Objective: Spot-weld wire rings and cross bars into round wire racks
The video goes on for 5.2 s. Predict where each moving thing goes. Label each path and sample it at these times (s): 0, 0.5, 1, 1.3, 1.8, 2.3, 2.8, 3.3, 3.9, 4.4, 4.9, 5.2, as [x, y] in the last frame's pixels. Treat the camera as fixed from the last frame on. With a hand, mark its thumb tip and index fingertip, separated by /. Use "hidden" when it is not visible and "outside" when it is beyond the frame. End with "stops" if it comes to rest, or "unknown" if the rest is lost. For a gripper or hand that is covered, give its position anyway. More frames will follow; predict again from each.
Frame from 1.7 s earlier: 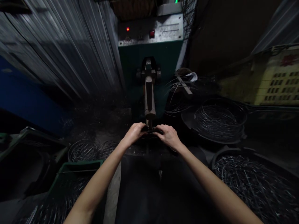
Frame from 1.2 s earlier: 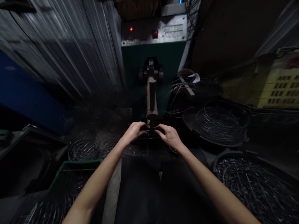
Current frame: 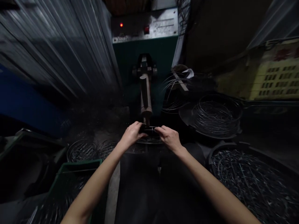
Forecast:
round wire rack: [149, 135] [146, 134] [145, 132] [146, 134] [150, 133] [150, 141] [161, 145] [157, 144] [156, 143] [148, 138] [147, 134] [147, 134]
left hand: [145, 134]/[144, 126] [144, 133]/[144, 130] [143, 129]/[144, 126] [143, 130]/[144, 126] [138, 131]/[139, 126] [143, 135]/[144, 133] [152, 142]/[154, 139] [150, 142]/[152, 138] [148, 141]/[150, 137] [144, 137]/[144, 133] [144, 133]/[143, 129] [144, 132]/[144, 128]
right hand: [157, 132]/[155, 131] [151, 132]/[152, 132] [151, 127]/[150, 127] [155, 125]/[154, 125] [165, 128]/[163, 129] [160, 136]/[157, 136] [172, 144]/[173, 146] [169, 142]/[168, 143] [165, 141]/[163, 139] [155, 135]/[154, 135] [153, 130]/[153, 131] [154, 129]/[154, 130]

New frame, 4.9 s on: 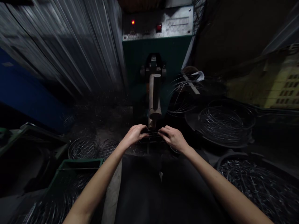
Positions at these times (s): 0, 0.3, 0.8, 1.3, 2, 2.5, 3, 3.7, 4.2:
right hand: [159, 133]/[159, 134] [160, 132]/[159, 133] [158, 129]/[158, 130] [176, 130]/[173, 129] [162, 132]/[160, 131] [159, 129]/[157, 128] [156, 131]/[158, 131] [157, 130]/[155, 129] [157, 129]/[155, 128]

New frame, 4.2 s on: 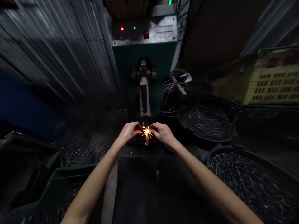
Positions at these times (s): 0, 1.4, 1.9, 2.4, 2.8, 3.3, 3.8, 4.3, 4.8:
round wire rack: [145, 136] [153, 141] [149, 142] [143, 150] [141, 149] [145, 150] [148, 142] [148, 134] [148, 131]
left hand: [141, 131]/[141, 129] [141, 133]/[144, 132] [136, 138]/[143, 133] [127, 148]/[137, 141] [127, 148]/[135, 141] [125, 151]/[132, 140] [136, 143]/[138, 135] [139, 134]/[139, 126] [140, 130]/[139, 121]
right hand: [149, 129]/[148, 128] [157, 137]/[154, 135] [157, 139]/[152, 137] [152, 151]/[144, 149] [151, 152]/[143, 151] [150, 151]/[137, 143] [157, 143]/[150, 138] [157, 134]/[152, 130] [157, 129]/[153, 126]

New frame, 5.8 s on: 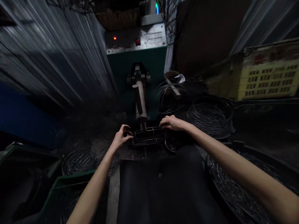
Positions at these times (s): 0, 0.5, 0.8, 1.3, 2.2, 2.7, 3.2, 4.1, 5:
round wire rack: [147, 136] [146, 136] [145, 137] [145, 140] [148, 144] [106, 146] [97, 165] hidden hidden
left hand: [134, 137]/[129, 129] [130, 138]/[126, 130] [130, 138]/[126, 131] [129, 140]/[125, 132] [129, 142]/[127, 133] [97, 146]/[98, 136] [95, 161]/[93, 159] [131, 162]/[130, 157] [134, 160]/[133, 155]
right hand: [161, 127]/[160, 128] [155, 127]/[153, 128] [154, 127]/[152, 128] [154, 129]/[152, 130] [159, 132]/[157, 132] [158, 149]/[150, 142] [158, 166]/[156, 165] [205, 84]/[204, 81] [215, 116]/[215, 115]

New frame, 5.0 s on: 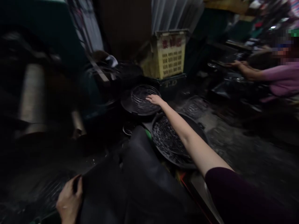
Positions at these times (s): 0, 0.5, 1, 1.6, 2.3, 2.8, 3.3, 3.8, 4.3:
round wire rack with wide outer ring: hidden [171, 137] [162, 139] outside [55, 194] [49, 190] [72, 190] [70, 193] [68, 191]
left hand: [82, 181]/[80, 176] [84, 179]/[82, 174] [91, 183]/[94, 173] [40, 207]/[64, 173] [68, 180]/[83, 168] [66, 175]/[84, 163] [65, 178]/[78, 165] [72, 171]/[84, 168] [70, 169]/[81, 164]
right hand: [149, 100]/[149, 99] [168, 151]/[167, 148] [196, 138]/[186, 138] unknown

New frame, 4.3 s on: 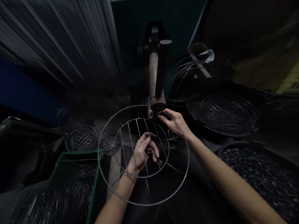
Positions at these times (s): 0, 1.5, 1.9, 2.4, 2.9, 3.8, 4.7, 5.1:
round wire rack with wide outer ring: [143, 151] [138, 148] [138, 145] [138, 142] [140, 149] [135, 145] [135, 139] [133, 138]
left hand: [150, 137]/[156, 138] [141, 128]/[142, 130] [139, 126]/[140, 128] [137, 125]/[138, 127] [134, 132]/[132, 132] [129, 134]/[126, 135] [128, 129]/[126, 131] [133, 129]/[129, 130]
right hand: [159, 117]/[157, 116] [161, 116]/[158, 115] [159, 114]/[156, 114] [175, 138]/[171, 128] [165, 119]/[161, 117] [164, 122]/[164, 119] [159, 113]/[162, 115] [161, 112]/[161, 112]

